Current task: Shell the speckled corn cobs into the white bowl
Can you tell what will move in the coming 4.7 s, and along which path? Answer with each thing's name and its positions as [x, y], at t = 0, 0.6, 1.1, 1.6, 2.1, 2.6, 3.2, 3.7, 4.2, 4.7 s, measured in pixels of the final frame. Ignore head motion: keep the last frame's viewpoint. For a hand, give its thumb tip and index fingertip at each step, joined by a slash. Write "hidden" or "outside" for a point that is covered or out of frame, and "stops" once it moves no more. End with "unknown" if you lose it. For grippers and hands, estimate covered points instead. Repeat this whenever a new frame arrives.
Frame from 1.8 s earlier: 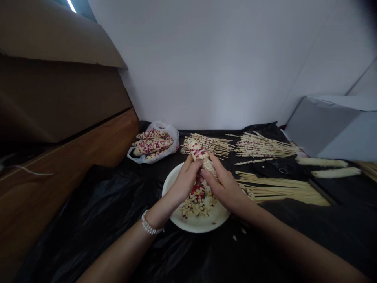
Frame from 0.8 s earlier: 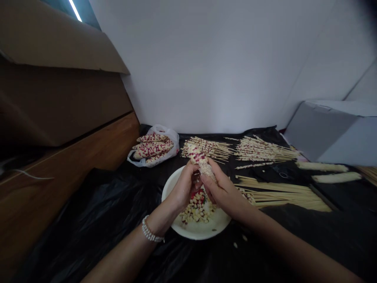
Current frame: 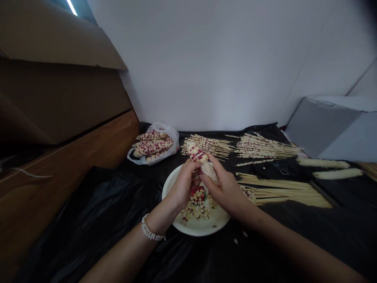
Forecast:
left hand: [202, 164]/[201, 164] [201, 163]/[202, 163] [204, 165]/[203, 161] [202, 171]/[201, 166] [201, 164]/[201, 169] [202, 170]/[199, 172] [203, 174]/[200, 172] [203, 172]/[203, 173] [200, 163]/[202, 168] [202, 173]/[200, 175]

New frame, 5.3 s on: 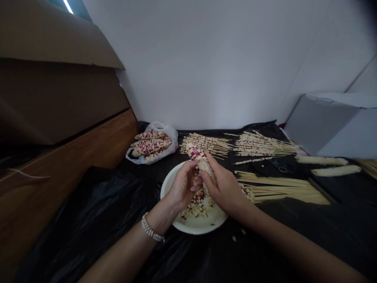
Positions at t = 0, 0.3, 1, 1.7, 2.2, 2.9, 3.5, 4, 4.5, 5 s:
left hand: [199, 163]/[198, 169] [198, 171]/[196, 174] [200, 172]/[196, 177] [201, 167]/[198, 177] [202, 162]/[202, 170] [203, 169]/[199, 171] [201, 176]/[197, 174] [198, 164]/[196, 169] stops

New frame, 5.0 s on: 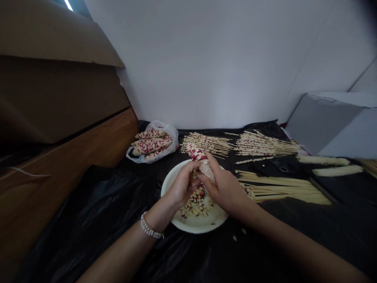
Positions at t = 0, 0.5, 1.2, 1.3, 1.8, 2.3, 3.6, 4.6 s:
left hand: [201, 164]/[198, 171] [200, 166]/[197, 172] [203, 163]/[198, 167] [205, 162]/[198, 166] [205, 162]/[198, 167] [202, 167]/[194, 171] [200, 162]/[198, 168] [198, 154]/[201, 169]
right hand: [202, 175]/[205, 153] [202, 176]/[205, 153] [206, 171]/[205, 154] [207, 170]/[207, 153] [210, 170]/[207, 153] [210, 173]/[203, 156] [207, 164]/[200, 160] [204, 169]/[199, 157]

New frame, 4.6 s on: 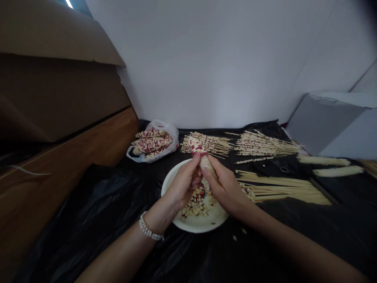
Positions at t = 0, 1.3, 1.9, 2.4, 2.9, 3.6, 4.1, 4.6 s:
left hand: [199, 154]/[201, 169] [202, 165]/[198, 172] [202, 161]/[200, 173] [201, 161]/[200, 171] [198, 164]/[198, 171] unknown

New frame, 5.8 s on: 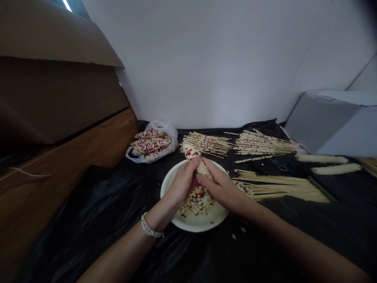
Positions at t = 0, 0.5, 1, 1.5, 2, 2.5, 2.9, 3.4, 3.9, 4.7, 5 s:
left hand: [201, 158]/[202, 168] [198, 165]/[197, 172] [199, 157]/[200, 170] [197, 166]/[197, 171] [198, 156]/[195, 171] [194, 163]/[196, 168] [196, 167]/[195, 172] [195, 161]/[196, 169] [198, 167]/[194, 172] [196, 154]/[198, 167] [202, 155]/[199, 167]

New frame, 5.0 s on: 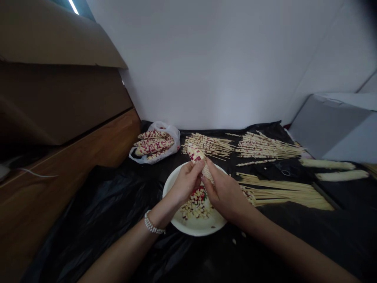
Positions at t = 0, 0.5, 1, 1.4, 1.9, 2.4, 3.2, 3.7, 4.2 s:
left hand: [205, 160]/[202, 172] [200, 163]/[200, 174] [203, 165]/[199, 174] [199, 168]/[197, 177] [206, 162]/[204, 173] [201, 172]/[198, 180] [206, 163]/[206, 170] [201, 167]/[199, 177] [202, 160]/[200, 176]
right hand: [205, 178]/[203, 158] [207, 179]/[203, 158] [201, 186]/[202, 157] [198, 185]/[200, 163] [201, 185]/[204, 157] [205, 187]/[203, 158] [203, 177]/[200, 160] stops

